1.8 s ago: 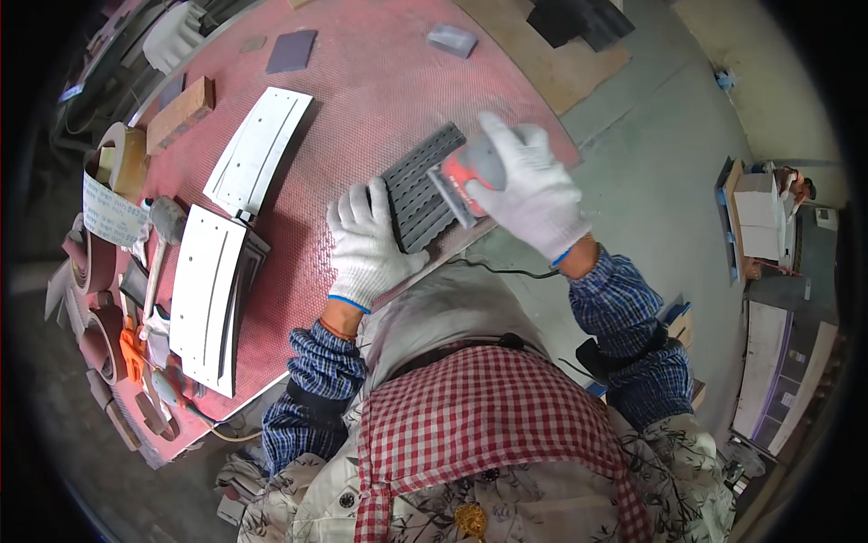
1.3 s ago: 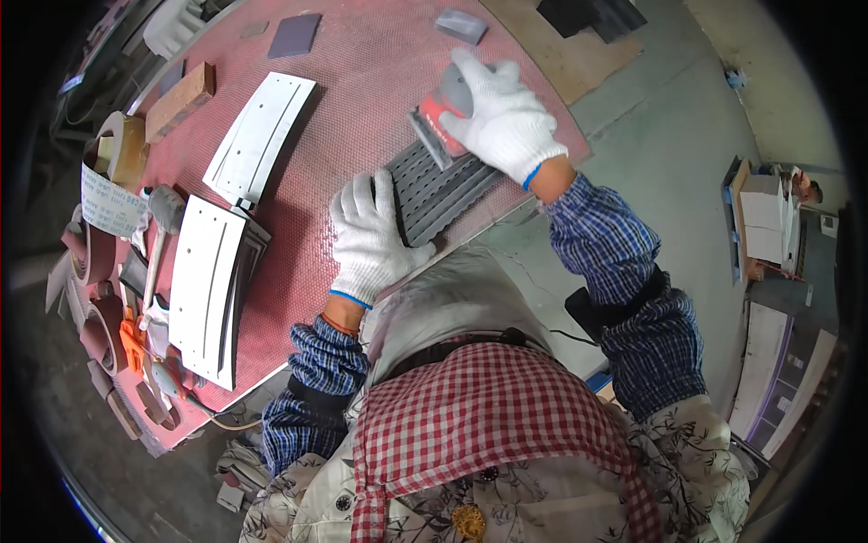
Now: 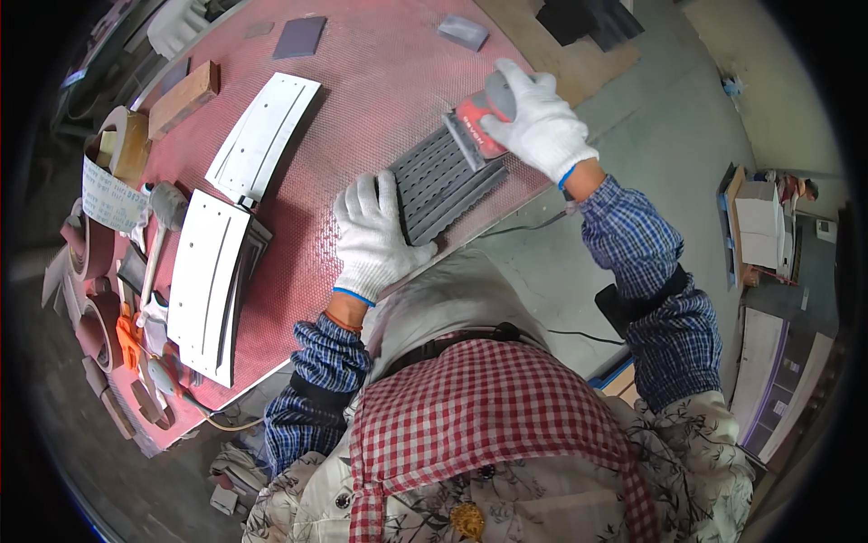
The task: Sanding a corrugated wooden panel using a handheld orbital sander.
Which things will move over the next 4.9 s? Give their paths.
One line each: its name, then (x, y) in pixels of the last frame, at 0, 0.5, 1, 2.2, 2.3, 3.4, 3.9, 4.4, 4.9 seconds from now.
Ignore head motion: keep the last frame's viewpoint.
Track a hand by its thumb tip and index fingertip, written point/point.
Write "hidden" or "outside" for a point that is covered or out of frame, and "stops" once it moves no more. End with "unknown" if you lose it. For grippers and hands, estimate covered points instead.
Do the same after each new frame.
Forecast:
red and gray orbital sander: (483, 119) (495, 168) (512, 171) (486, 164) (488, 155) (480, 178) (476, 153) (434, 161) (392, 170)
stack of dark gray corrugated panels: (437, 183) (422, 187) (424, 187) (421, 187) (421, 187) (418, 190) (416, 190) (406, 207) (411, 213)
left hand: (429, 248)/(385, 170) (406, 266)/(354, 192) (409, 260)/(357, 189) (406, 261)/(357, 191) (406, 261)/(357, 191) (403, 260)/(357, 196) (404, 259)/(357, 193) (412, 277)/(335, 208) (413, 269)/(342, 205)
right hand: (486, 121)/(501, 67) (507, 176)/(519, 113) (519, 181)/(531, 122) (488, 174)/(496, 112) (491, 162)/(502, 101) (493, 192)/(492, 129) (490, 159)/(487, 100) (440, 164)/(448, 98) (399, 175)/(406, 101)

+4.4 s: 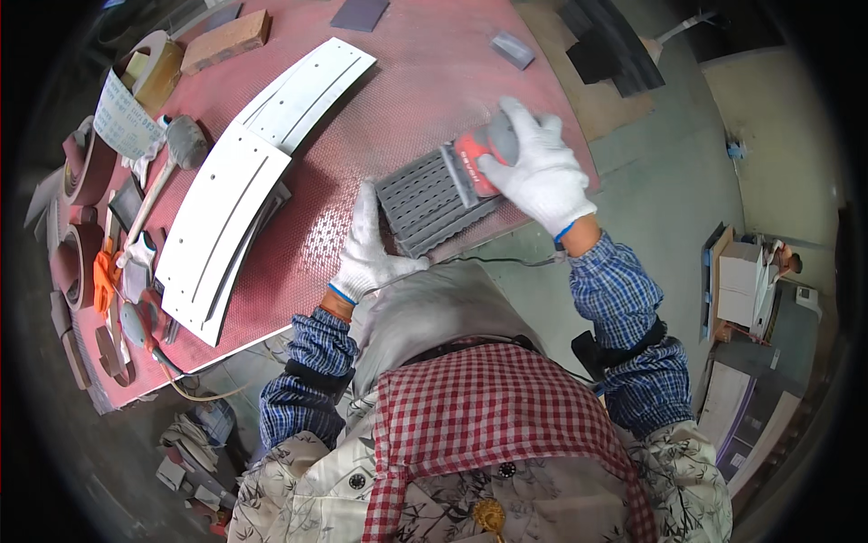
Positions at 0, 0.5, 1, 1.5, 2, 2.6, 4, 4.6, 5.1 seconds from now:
red and gray orbital sander: (480, 157) (442, 155) (404, 154) (413, 148) (480, 176) (423, 217) (434, 217) (469, 188) (459, 194)
stack of dark gray corrugated panels: (434, 198) (438, 205) (439, 208) (442, 209) (439, 198) (472, 176) (461, 180) (435, 200) (433, 200)
right hand: (486, 161)/(506, 104) (447, 161)/(468, 95) (407, 157)/(429, 89) (415, 144)/(437, 89) (486, 183)/(508, 122) (435, 236)/(437, 166) (443, 237)/(442, 169) (477, 195)/(495, 133) (468, 201)/(481, 139)

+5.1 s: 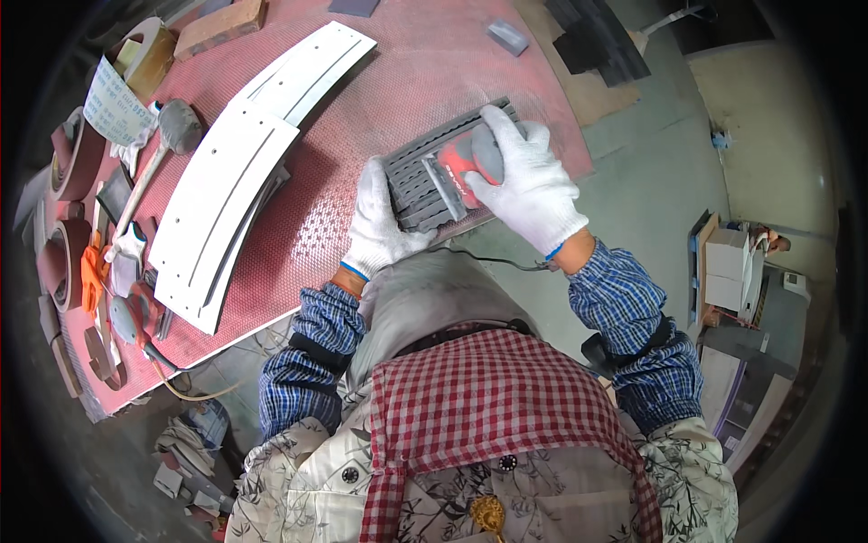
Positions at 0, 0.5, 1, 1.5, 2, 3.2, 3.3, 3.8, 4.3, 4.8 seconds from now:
red and gray orbital sander: (464, 168) (460, 202) (568, 156) (539, 154) (532, 152) (552, 154) stops
stack of dark gray corrugated panels: (434, 176) (452, 156) (446, 166) (438, 173) (435, 176) (425, 160) (427, 153) (478, 108) (481, 39) outside
left hand: (427, 233)/(375, 163) (421, 242)/(362, 171) (408, 247)/(348, 171) (414, 256)/(342, 181) (411, 253)/(340, 186) (397, 240)/(322, 175) (396, 214)/(329, 167) (416, 93)/(410, 106) (431, 15)/(414, 43) (370, 32)/(319, 37)
right hand: (474, 174)/(487, 113) (461, 223)/(467, 157) (579, 157)/(594, 124) (541, 160)/(555, 127) (535, 165)/(538, 127) (509, 173)/(462, 112) (502, 161)/(459, 108) (518, 90)/(498, 98) (521, 20)/(504, 30) outside

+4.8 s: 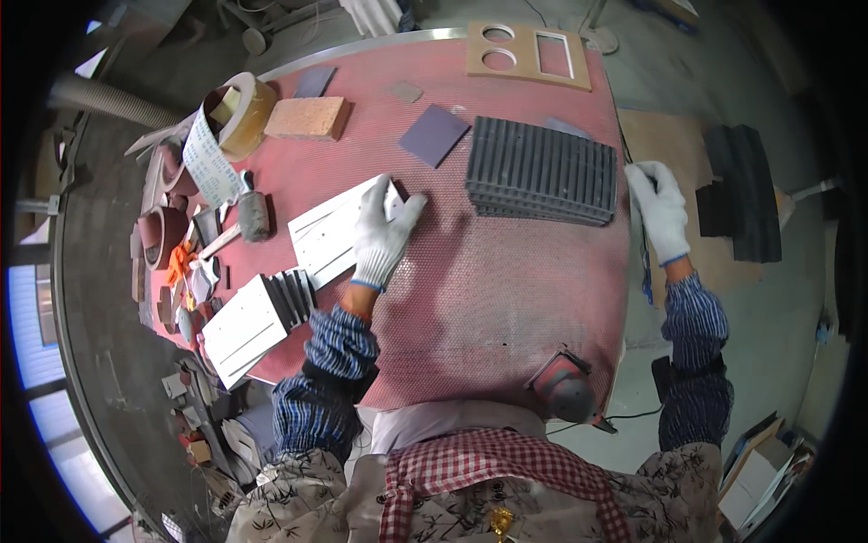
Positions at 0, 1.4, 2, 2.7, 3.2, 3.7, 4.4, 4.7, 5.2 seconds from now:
stack of white-backed gray panels: (339, 231) (375, 243) (389, 225) (441, 322) (256, 326) (252, 320) (261, 335) (249, 302) (261, 309)
left hand: (422, 200)/(382, 179) (340, 249)/(322, 258) (353, 225)/(325, 241) (428, 345)/(398, 311) (231, 342)/(225, 330) (224, 330)/(233, 315) (226, 350)/(241, 334) (208, 305)/(222, 298) (224, 311)/(236, 294)
right hand: (627, 170)/(633, 172) (427, 215)/(444, 207) (432, 196)/(448, 195) (509, 322)/(512, 277) (290, 274)/(327, 243) (275, 304)/(301, 280) (262, 317)/(280, 280) (250, 272)/(272, 268) (282, 282)/(304, 250)

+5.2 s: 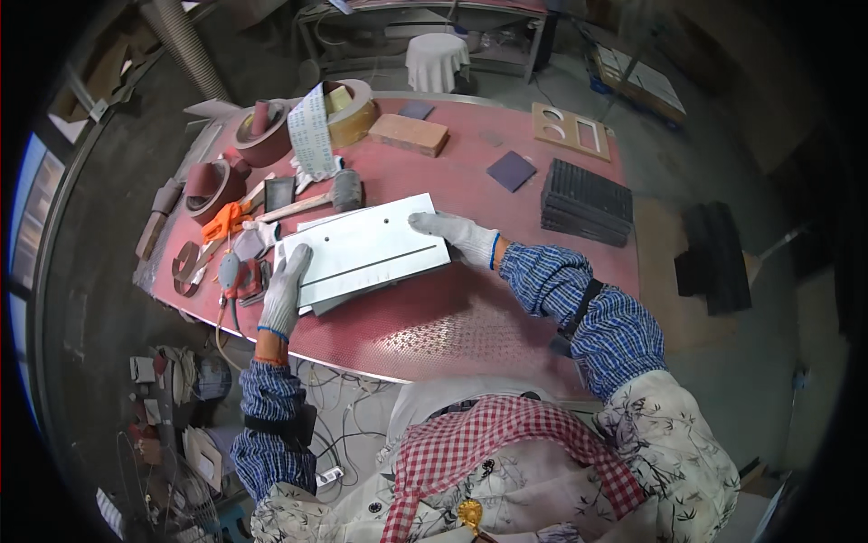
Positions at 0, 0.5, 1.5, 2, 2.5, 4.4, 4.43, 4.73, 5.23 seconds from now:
red and gray orbital sander: (599, 366) (599, 366) (599, 366) (599, 366) (596, 368) (574, 297) (578, 297) (594, 296) (583, 304)
stack of white-backed gray panels: (365, 251) (506, 307) (540, 318) (547, 325) (553, 319) (555, 334) (555, 334) (559, 332) (556, 338)
left hand: (305, 252)/(309, 250) (462, 361)/(423, 292) (481, 293)/(490, 308) (501, 328)/(476, 315) (508, 361)/(490, 286) (546, 356)/(530, 291) stops
right hand: (419, 219)/(413, 218) (553, 337)/(562, 259) (582, 343)/(591, 276) (586, 352)/(597, 286) (599, 381)/(608, 335) (574, 298)/(600, 248) (577, 298)/(603, 248) (593, 292)/(620, 246) (581, 306)/(609, 257)

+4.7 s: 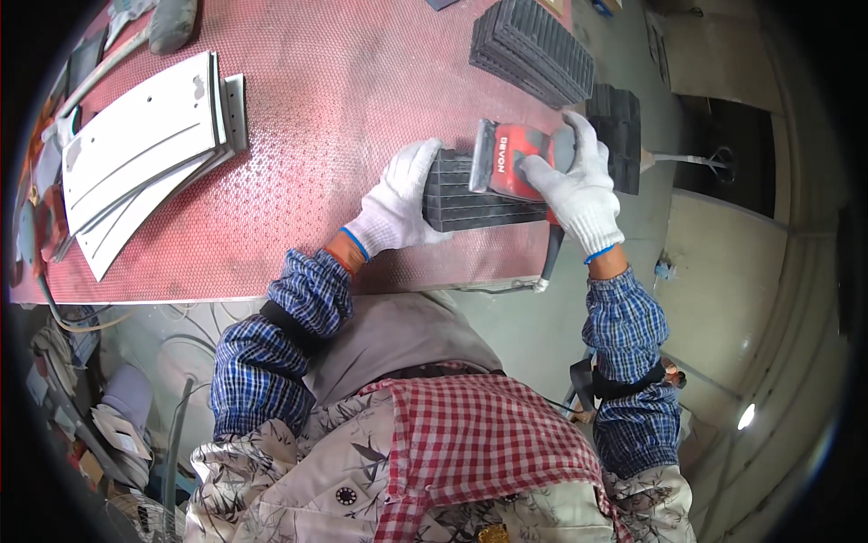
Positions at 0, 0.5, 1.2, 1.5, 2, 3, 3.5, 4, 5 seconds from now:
red and gray orbital sander: (519, 162) (508, 170) (513, 182) (517, 164) (517, 163) (544, 163) (535, 159) (534, 190) (508, 189)
stack of white-backed gray panels: (468, 198) (463, 207) (457, 198) (463, 199) (471, 204) (490, 199) (488, 198) (468, 198) (454, 213)
right hand: (528, 162)/(569, 113) (514, 179)/(555, 122) (523, 195)/(558, 136) (525, 172)/(559, 117) (522, 167)/(558, 113) (546, 153)/(591, 123) (537, 149)/(581, 116) (532, 192)/(568, 142) (509, 190)/(539, 130)

